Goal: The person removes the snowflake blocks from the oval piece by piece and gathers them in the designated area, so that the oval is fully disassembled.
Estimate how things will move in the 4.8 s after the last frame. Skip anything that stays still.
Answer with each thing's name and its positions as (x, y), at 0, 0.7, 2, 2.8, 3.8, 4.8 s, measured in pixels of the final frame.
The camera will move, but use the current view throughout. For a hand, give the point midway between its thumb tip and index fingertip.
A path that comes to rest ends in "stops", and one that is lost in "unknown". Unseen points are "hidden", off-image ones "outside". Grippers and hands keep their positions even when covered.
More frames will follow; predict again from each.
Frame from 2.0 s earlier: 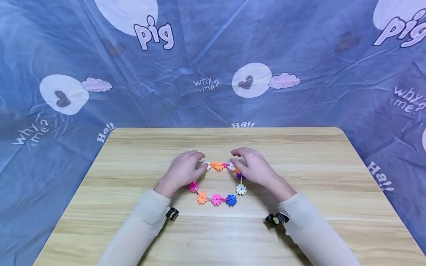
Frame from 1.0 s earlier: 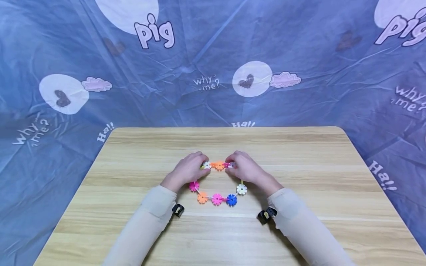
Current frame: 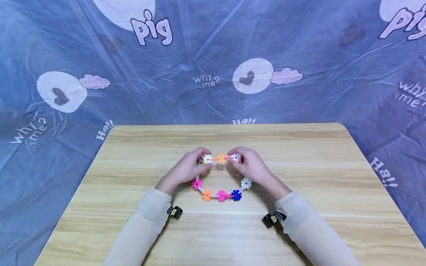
oval chain of colorful snowflake blocks: (222, 195) (223, 190) (222, 177) (220, 179) stops
left hand: (215, 161) (221, 160) (225, 164) (223, 167) stops
right hand: (232, 159) (233, 157) (231, 163) (228, 165) stops

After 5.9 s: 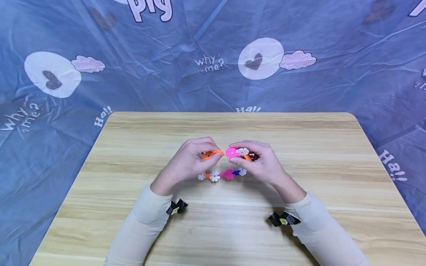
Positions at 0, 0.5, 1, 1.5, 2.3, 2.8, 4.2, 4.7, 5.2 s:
oval chain of colorful snowflake blocks: (223, 174) (225, 176) (227, 177) (228, 176) (229, 176) (229, 176) (228, 181) stops
pink snowflake block: (232, 152) (233, 151) (237, 148) (239, 146) (238, 145) (236, 145) (229, 146) stops
white snowflake block: (242, 151) (244, 149) (247, 147) (249, 145) (247, 145) (245, 145) (239, 143) stops
left hand: (225, 158) (222, 154) (221, 152) (218, 142) (223, 147) (230, 149) stops
right hand: (236, 156) (238, 154) (240, 150) (243, 147) (241, 147) (240, 147) (241, 150) stops

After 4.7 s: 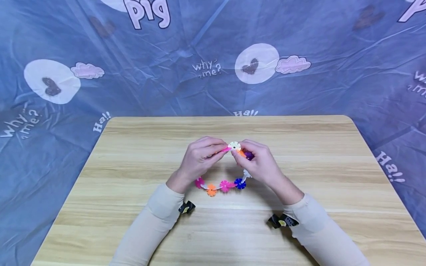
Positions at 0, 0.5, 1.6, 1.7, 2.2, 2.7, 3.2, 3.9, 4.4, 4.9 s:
pink snowflake block: (226, 150) (225, 150) (225, 152) (225, 152) (225, 150) (223, 148) (219, 146) (203, 141) (190, 139) (183, 140)
left hand: (231, 151) (230, 152) (231, 154) (231, 154) (230, 151) (230, 151) (225, 150) (207, 144) (194, 140) (185, 140)

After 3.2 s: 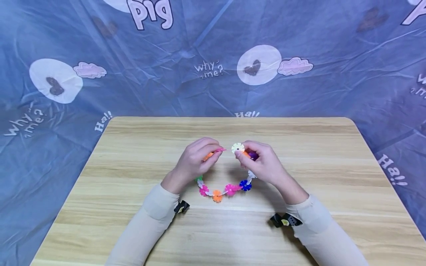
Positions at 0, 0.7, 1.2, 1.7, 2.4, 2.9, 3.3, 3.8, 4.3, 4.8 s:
pink snowflake block: (220, 149) (204, 144) (192, 142) (184, 142) (173, 146) (168, 150) (165, 149) stops
left hand: (226, 152) (209, 147) (195, 142) (187, 142) (174, 144) (169, 149) (165, 150) (163, 150) (175, 145) (192, 147)

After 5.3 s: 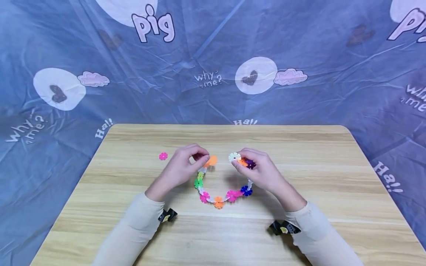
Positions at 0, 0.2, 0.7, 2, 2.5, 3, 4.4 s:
white snowflake block: (234, 157) (234, 158) (233, 159) (226, 159) stops
left hand: (212, 159) (218, 160) (229, 161) (233, 164) (232, 166) stops

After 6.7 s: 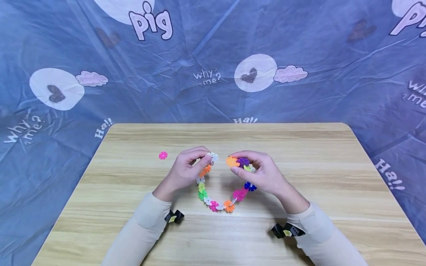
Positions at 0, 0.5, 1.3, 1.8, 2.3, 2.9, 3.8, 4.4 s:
white snowflake block: (212, 157) (195, 151) (178, 149) (176, 152) (173, 153) (174, 153) hidden hidden
left hand: (216, 161) (199, 155) (177, 149) (176, 152) (174, 153) (172, 152) (186, 151) (211, 159)

